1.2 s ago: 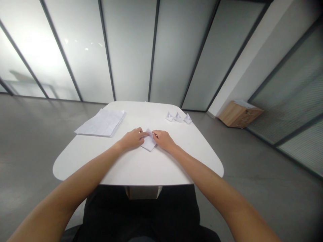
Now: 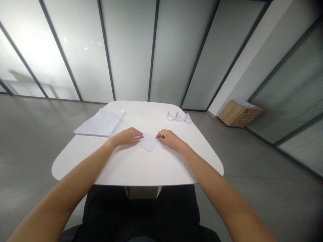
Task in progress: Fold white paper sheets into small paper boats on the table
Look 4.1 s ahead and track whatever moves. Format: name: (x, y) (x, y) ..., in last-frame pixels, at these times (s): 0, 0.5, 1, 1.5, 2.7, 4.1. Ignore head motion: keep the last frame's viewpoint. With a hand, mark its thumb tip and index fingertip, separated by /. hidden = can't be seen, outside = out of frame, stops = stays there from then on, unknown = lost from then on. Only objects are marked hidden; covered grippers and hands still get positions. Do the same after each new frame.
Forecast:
partly folded white paper: (148, 142) (147, 140) (147, 138) (147, 138) (146, 139) (149, 133)
left hand: (139, 140)/(143, 137) (139, 139)/(144, 127) (135, 138)/(142, 131) (134, 136)/(138, 137) (142, 143)/(144, 140) (143, 130)/(144, 125)
right hand: (159, 138)/(156, 138) (156, 139)/(153, 135) (158, 138)/(153, 133) (159, 138)/(156, 138) (149, 143)/(148, 142) (157, 130)/(155, 128)

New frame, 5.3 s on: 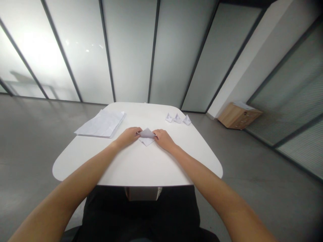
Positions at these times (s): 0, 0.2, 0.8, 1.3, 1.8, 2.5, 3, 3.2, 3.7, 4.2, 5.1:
left hand: (139, 135)/(142, 134) (137, 135)/(141, 135) (138, 137)/(141, 138) (146, 143)/(145, 138) (143, 142)/(145, 133) (147, 139)/(150, 133) (147, 137)/(148, 131) (145, 138)/(146, 132) (142, 139)/(143, 138) (140, 139)/(142, 139) (140, 138)/(144, 134)
right hand: (156, 137)/(152, 135) (156, 137)/(152, 136) (157, 138)/(153, 139) (148, 143)/(148, 135) (152, 139)/(149, 135) (152, 137)/(150, 137) (152, 136)/(152, 138) (152, 138)/(150, 137) (152, 141)/(150, 141) stops

